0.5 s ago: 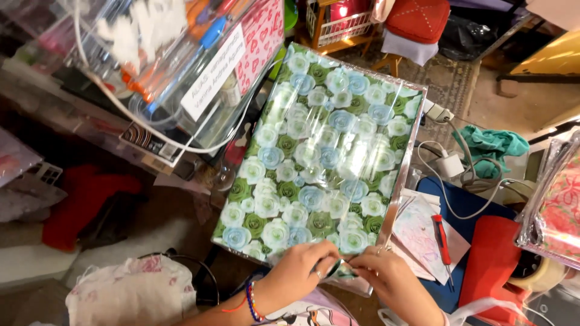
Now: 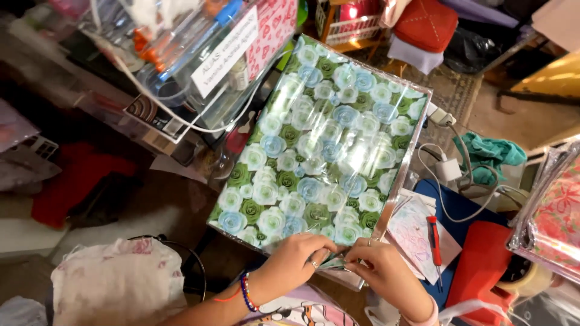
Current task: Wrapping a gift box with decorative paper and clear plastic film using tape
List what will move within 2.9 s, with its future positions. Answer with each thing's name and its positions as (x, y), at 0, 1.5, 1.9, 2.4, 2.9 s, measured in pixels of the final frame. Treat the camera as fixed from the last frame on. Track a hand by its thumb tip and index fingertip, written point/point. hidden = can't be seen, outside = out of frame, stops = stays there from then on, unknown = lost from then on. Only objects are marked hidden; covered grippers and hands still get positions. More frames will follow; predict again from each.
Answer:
left hand: (323, 252)/(335, 251) (322, 253)/(333, 253) (328, 259)/(327, 257) (334, 257)/(322, 258) (333, 261)/(326, 258)
right hand: (346, 265)/(347, 268) (336, 269)/(344, 268) (330, 268)/(344, 264) (351, 259)/(353, 262) (343, 260)/(341, 265)

